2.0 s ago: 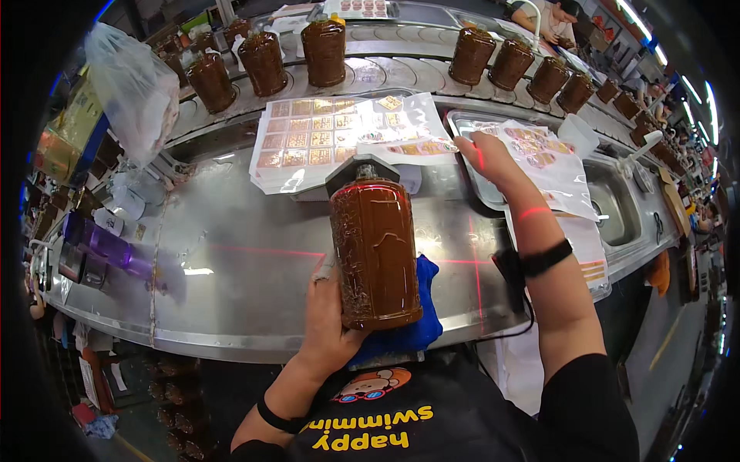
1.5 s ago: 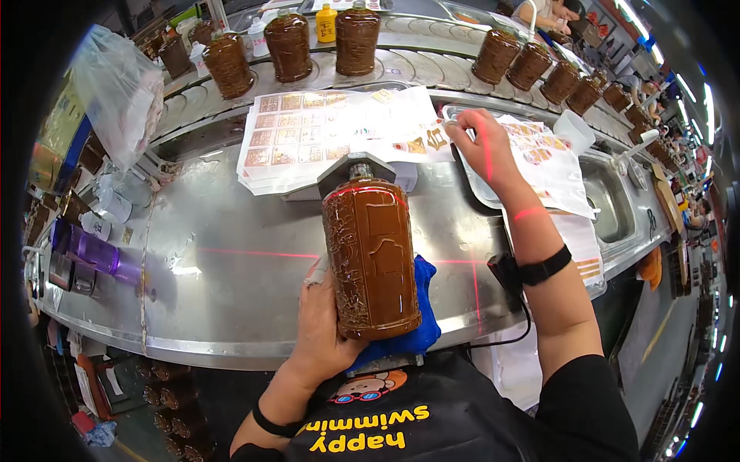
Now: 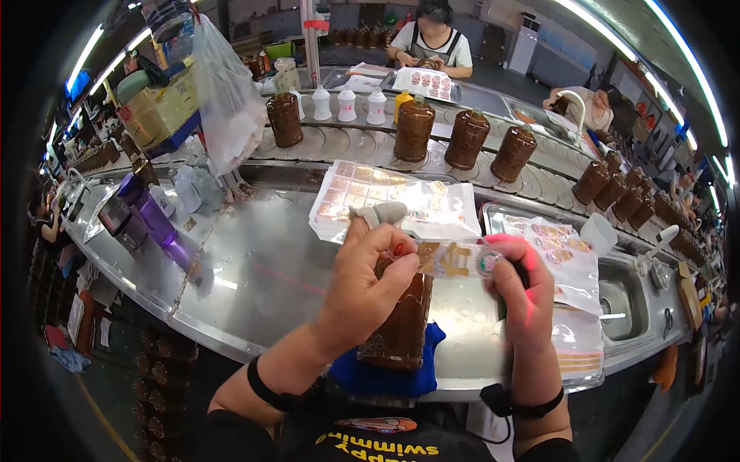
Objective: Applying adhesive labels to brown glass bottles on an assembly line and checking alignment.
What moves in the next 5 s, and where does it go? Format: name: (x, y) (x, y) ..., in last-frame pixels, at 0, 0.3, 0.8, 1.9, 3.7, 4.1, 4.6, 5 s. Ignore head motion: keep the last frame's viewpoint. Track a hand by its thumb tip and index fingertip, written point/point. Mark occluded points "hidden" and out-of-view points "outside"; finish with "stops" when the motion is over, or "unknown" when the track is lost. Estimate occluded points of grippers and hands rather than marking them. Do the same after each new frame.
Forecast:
clear label with gold characters: (446, 259) (470, 256) (501, 253) (478, 254) (401, 298) stops
left hand: (409, 262)/(407, 256) (424, 280)/(426, 264) (415, 275)/(419, 241) (395, 365)/(361, 295) unknown
right hand: (501, 260)/(500, 247) (451, 277)/(455, 260) (519, 224)/(521, 220) (509, 244)/(518, 246) (411, 262)/(420, 261) (411, 265)/(420, 263) (417, 347)/(415, 313) (411, 355)/(412, 317)

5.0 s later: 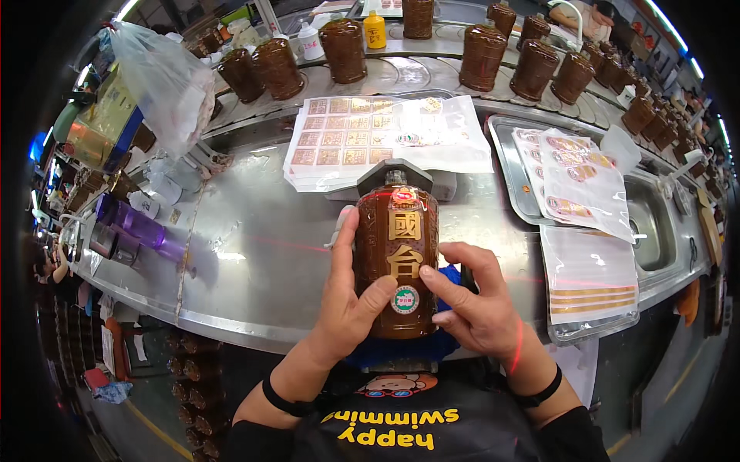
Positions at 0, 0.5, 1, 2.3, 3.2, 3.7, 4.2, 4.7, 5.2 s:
green squeegee with black grip: hidden (459, 244) (458, 239) (457, 246) (456, 248) (457, 247) (457, 248) (474, 239) (417, 186)
left hand: (390, 276)/(353, 214) (384, 218)/(369, 195) (385, 206)/(372, 191) (388, 210)/(378, 188) (384, 201)/(376, 188) (413, 255)/(405, 207) (387, 212)/(390, 187) (395, 257)/(406, 234) (407, 273)/(407, 248)
right hand: (428, 316)/(422, 273) (420, 284)/(417, 231) (420, 275)/(419, 221) (419, 283)/(416, 233) (418, 284)/(414, 235) (419, 283)/(415, 235) (417, 286)/(414, 237) (448, 252)/(448, 202) (400, 184)/(391, 169)

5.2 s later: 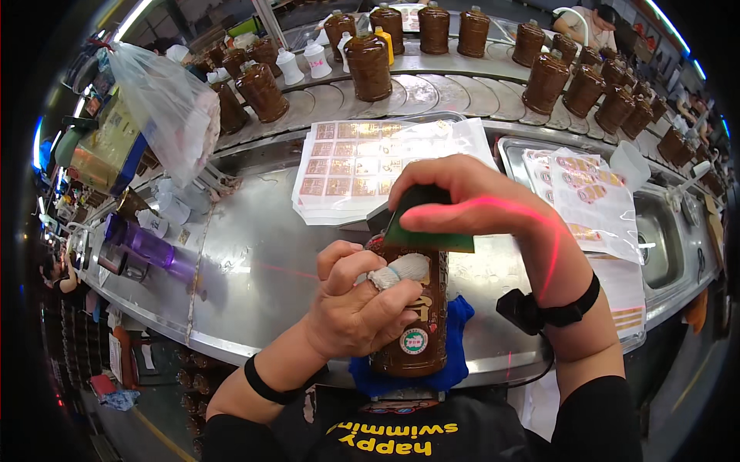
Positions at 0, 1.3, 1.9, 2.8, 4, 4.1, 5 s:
clear label with gold characters: (419, 298) (414, 281) (416, 296) (410, 283) (409, 283) (409, 282) (410, 277)
green squeegee with black grip: (427, 224) (439, 205) (474, 333) (475, 318) (477, 320) (477, 319) (429, 331)
left hand: (416, 311)/(417, 288) (415, 337)/(435, 302) (410, 326)/(419, 271) (405, 375)/(404, 344) (422, 376)/(417, 327) (420, 379)/(415, 333) (396, 395)/(379, 370)
right hand: (410, 223)/(400, 205) (429, 199)/(433, 173) (457, 344)/(460, 327) (463, 320)/(472, 299) (477, 307)/(479, 289) (479, 307)/(481, 289) (415, 335)/(411, 321)

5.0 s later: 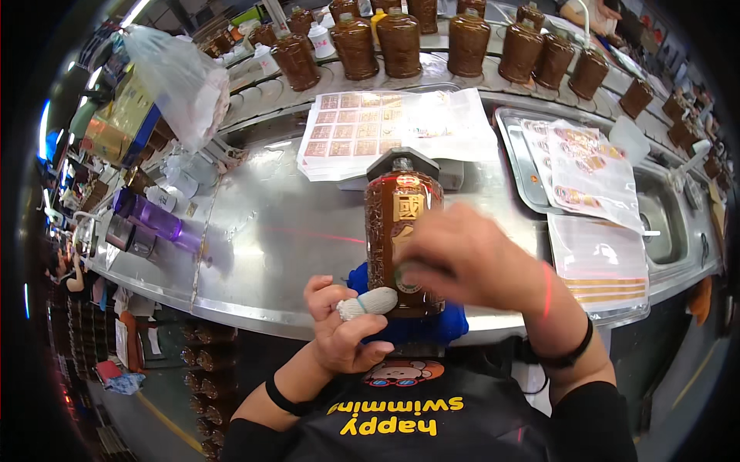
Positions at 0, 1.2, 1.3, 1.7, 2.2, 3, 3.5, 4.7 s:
brown glass bottle: (405, 240) (406, 238) (407, 241) (405, 239) (407, 240) (406, 243) (416, 263) (418, 244)
clear label with gold characters: (408, 224) (412, 224) (413, 224) (411, 231) (411, 233) (419, 232) (426, 245) (422, 237)
green squeegee with black grip: (425, 270) (460, 236) (460, 237) (457, 237) (458, 236) (462, 234) (481, 234) hidden
left hand: (394, 346)/(377, 319) (399, 285)/(409, 240) (412, 281)/(427, 239) (402, 234)/(417, 191) (420, 236)/(432, 200) (406, 206)/(423, 174) (442, 226)/(449, 193) (412, 231)/(409, 189)
right hand: (411, 275)/(408, 258) (459, 217)/(460, 210) (460, 217)/(460, 211) (456, 222)/(459, 215) (456, 220)/(460, 215) (461, 220)/(465, 214) (481, 217)/(483, 208) (465, 214)/(442, 187)

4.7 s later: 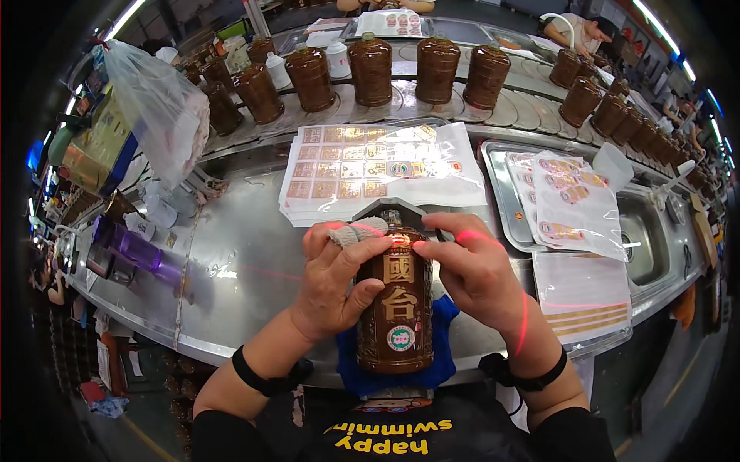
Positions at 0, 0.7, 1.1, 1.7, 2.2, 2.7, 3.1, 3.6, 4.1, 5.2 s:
brown glass bottle: (394, 296) (384, 295) (378, 294) (381, 295) (377, 288) (380, 289) stops
clear label with gold characters: (399, 289) (388, 287) (380, 285) (384, 295) (384, 279) (384, 281) (383, 281) (381, 281) (388, 282) (386, 286)
green squeegee with black grip: hidden (463, 239) (390, 201) (439, 330) hidden hidden hidden hidden hidden hidden
thin gold strip label: (584, 312) (584, 312) (584, 312) (584, 312) (584, 312) (584, 312) (574, 345) (567, 359) hidden (364, 416)
left hand: (388, 284)/(386, 240) (395, 305)/(406, 248) (377, 337)/(376, 284) (366, 326)/(372, 273) (371, 344)/(365, 313) (372, 343)/(345, 295) (372, 345)/(343, 294) (374, 347)/(338, 296) (381, 357)/(349, 299) (372, 356)/(359, 356)
right hand: (442, 262)/(419, 239) (446, 246)/(447, 220) (382, 212)/(387, 191) (428, 339)/(429, 321) (561, 314)/(550, 298) (575, 321)/(571, 312) (556, 310)/(556, 296) (560, 309)/(561, 306) (554, 321)/(554, 320) (426, 364)/(441, 356)

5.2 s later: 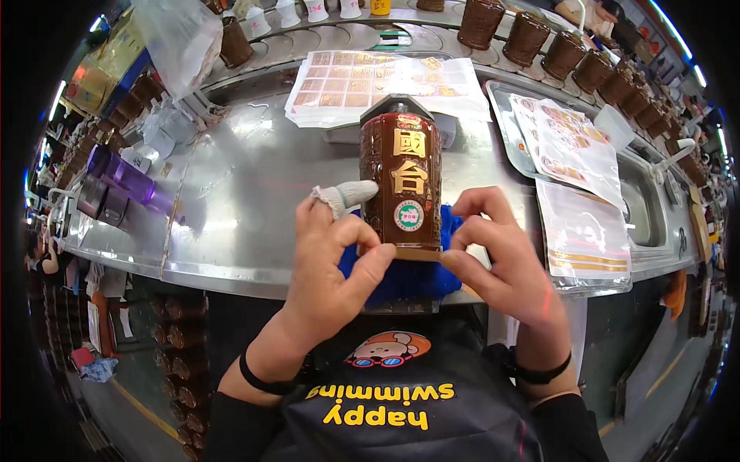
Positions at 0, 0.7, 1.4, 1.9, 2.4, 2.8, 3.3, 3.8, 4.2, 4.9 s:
thin gold strip label: (416, 254) (405, 250) (404, 251) (404, 252) (404, 251) (396, 253) (386, 253) (384, 254) (375, 254) (395, 251)
left hand: (388, 254)/(373, 254) (378, 250)/(363, 252) (379, 253)/(361, 256) (381, 254)/(361, 256) (381, 254)/(360, 258) (374, 252)/(356, 255) (368, 253)/(362, 256) (368, 253)/(366, 254) (358, 272)/(354, 262) (373, 280)/(369, 281)
right hand: (447, 265)/(463, 258) (428, 258)/(447, 254) stops

